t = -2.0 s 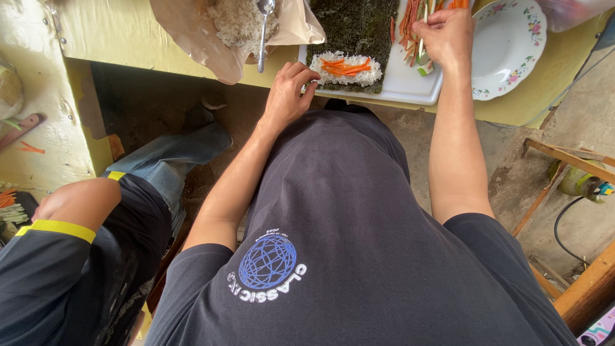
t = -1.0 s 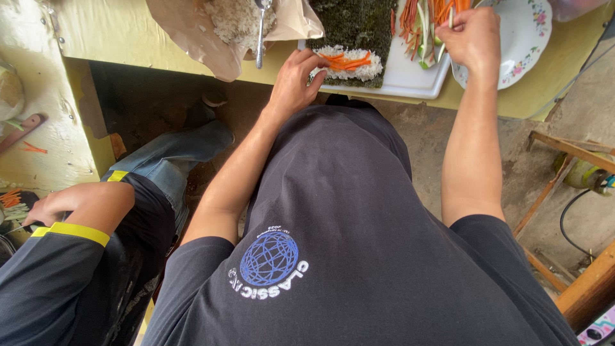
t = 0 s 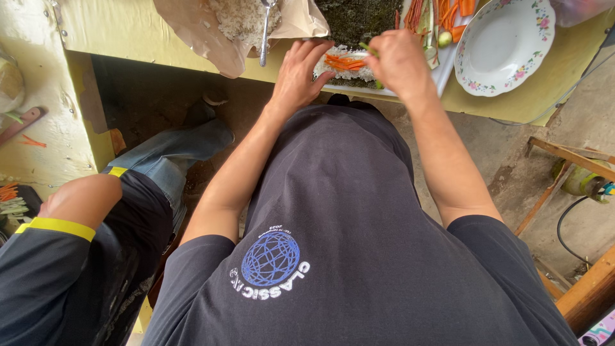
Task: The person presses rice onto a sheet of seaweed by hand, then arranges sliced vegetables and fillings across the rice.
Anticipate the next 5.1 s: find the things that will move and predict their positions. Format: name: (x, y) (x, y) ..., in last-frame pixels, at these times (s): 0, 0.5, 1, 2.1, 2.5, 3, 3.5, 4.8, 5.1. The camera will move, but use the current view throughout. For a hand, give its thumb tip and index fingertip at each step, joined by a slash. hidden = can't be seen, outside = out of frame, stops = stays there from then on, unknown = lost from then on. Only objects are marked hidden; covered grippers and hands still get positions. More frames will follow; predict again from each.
pale cucumber strips: (368, 49) (352, 63) (355, 63) (348, 65) (347, 66) (348, 65) (351, 64) stops
left hand: (334, 74)/(330, 43) (335, 63)/(330, 57) (338, 64)/(341, 55) (338, 70)/(332, 66) (338, 69)/(332, 63) (339, 63)/(336, 61) (336, 66)/(338, 60) (336, 65)/(339, 60) (329, 64)/(335, 57)
right hand: (371, 53)/(371, 52) (381, 63)/(378, 65) (372, 59)/(376, 62) (351, 65)/(354, 64) (353, 65)/(356, 65) (359, 63)/(359, 58) (364, 62)/(365, 61) (439, 27)/(439, 19) (444, 30)/(447, 20)

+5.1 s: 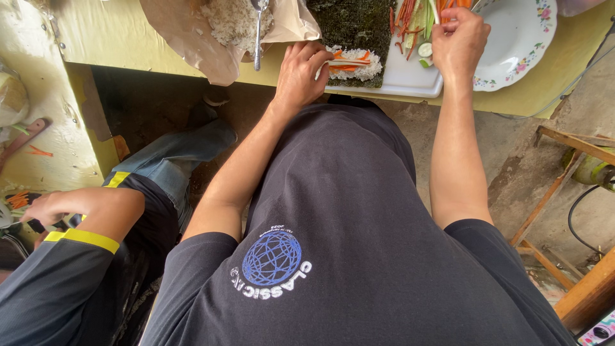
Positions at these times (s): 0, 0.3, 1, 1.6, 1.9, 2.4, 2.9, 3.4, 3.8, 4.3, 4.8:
pale cucumber strip: (434, 12) (426, 16) (347, 52) (347, 52) (350, 54) (349, 58) (350, 51) (350, 55) (349, 57) (358, 56) (360, 50)
left hand: (324, 64)/(329, 57) (324, 60)/(329, 48) (336, 52)/(331, 48) (331, 49)/(332, 47) (331, 54)/(335, 47) (329, 57)/(336, 54) (332, 54)/(333, 52) (332, 52)/(335, 51) (335, 54)/(336, 52) (348, 62)/(343, 61) (344, 56)/(344, 51)
right hand: (441, 24)/(444, 13) (433, 34)/(433, 22) (358, 49)/(356, 46) (364, 50)/(358, 49) (371, 48)/(361, 50) (367, 54)/(363, 53) (364, 48)/(368, 47) (366, 48)/(364, 49) (361, 54)/(363, 53) (371, 48)/(366, 46) (379, 51)/(371, 44)

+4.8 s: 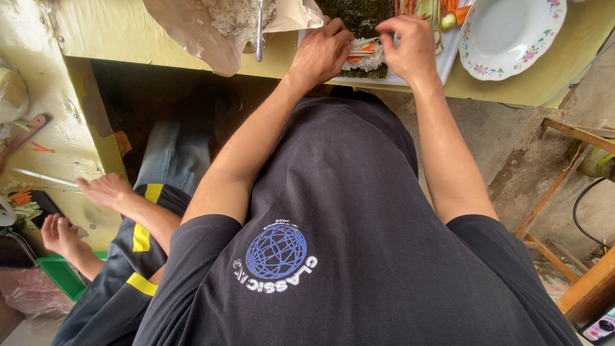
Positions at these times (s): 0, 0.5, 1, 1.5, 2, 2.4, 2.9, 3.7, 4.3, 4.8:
green-edged cucumber strip: hidden (433, 5) outside (444, 2) (453, 41) (398, 66) (364, 67) (363, 45) (410, 39) (420, 23)
left hand: (348, 45)/(347, 39) (347, 40)/(350, 33) (348, 39)/(353, 30) outside outside (346, 51)/(350, 44) (338, 49)/(342, 37) (341, 57)/(342, 49) (380, 58)/(375, 51) outside
right hand: (384, 38)/(376, 32) (432, 16)/(435, 14) (430, 18)/(433, 20) (437, 25)/(436, 24) (438, 63)/(438, 62) (394, 81)/(395, 74) (370, 67)/(371, 63) (364, 51)/(359, 43) (406, 46)/(415, 30) (448, 53)/(453, 43)

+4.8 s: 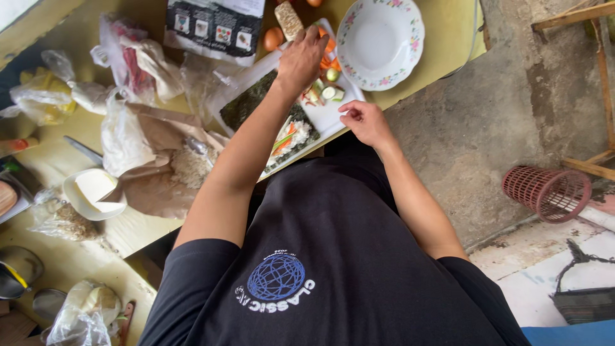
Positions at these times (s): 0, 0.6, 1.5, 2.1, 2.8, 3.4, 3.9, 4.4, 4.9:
orange carrot chunk: (335, 65) (335, 65) (329, 85) (285, 170) (238, 211) (201, 232) (133, 253) (101, 266) (117, 253)
left hand: (322, 66)/(324, 42) (317, 52)/(321, 49) (329, 88)/(320, 84) (290, 173)/(287, 170) (233, 223)/(235, 215) (194, 236)/(196, 229) (138, 248)/(142, 244) (112, 256)/(113, 252) (119, 254)/(120, 254)
right hand: (342, 119)/(341, 111) (347, 120)/(351, 110) (347, 123)/(350, 115) (282, 193)/(284, 175) (242, 223)/(241, 211) (199, 233)/(193, 222) (130, 256)/(116, 247) (96, 263)/(87, 257) (109, 253)/(96, 246)

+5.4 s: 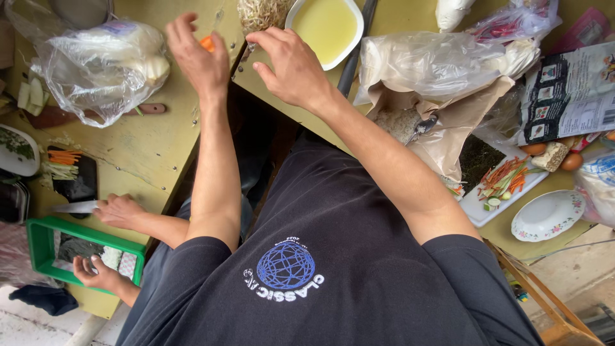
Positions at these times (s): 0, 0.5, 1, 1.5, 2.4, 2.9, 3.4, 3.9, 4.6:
orange carrot chunk: (208, 44) (295, 82) stops
bunch of green cucumber strips: hidden hidden hidden (536, 165) (524, 170) (494, 177) (473, 174) (465, 181) (458, 175)
left hand: (210, 32)/(193, 18) (408, 105)/(407, 99) (466, 168)/(473, 157) (476, 172)/(471, 169) (467, 179)/(469, 174) (468, 180)/(484, 149) (457, 171)/(459, 166) (452, 179)/(450, 175) (441, 167)/(447, 166)
right hand: (256, 63)/(249, 34) (423, 124)/(423, 114) (503, 176)/(512, 164) (532, 176)/(533, 173) (517, 181)/(515, 181) (493, 192)/(492, 191) (480, 187)/(478, 184) (478, 184)/(478, 181) (469, 184)/(469, 182)

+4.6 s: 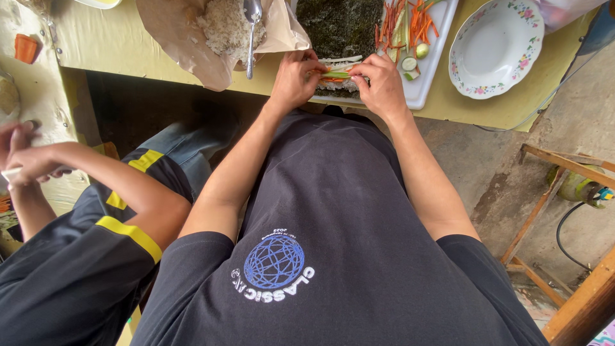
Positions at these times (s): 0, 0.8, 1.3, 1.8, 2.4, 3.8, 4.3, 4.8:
left hand: (315, 74)/(322, 71) (320, 65)/(321, 55) (322, 69)/(319, 67) (321, 74)/(321, 72) (325, 82)/(325, 72) (323, 79)/(326, 69) (327, 84)/(330, 67) (333, 72)/(335, 69)
right hand: (352, 77)/(352, 75) (352, 63)/(352, 61) (348, 73)/(348, 70) (350, 73)/(346, 73) (342, 85)/(343, 69) (346, 81)/(345, 75) (361, 80)/(360, 71) (392, 63)/(395, 55)

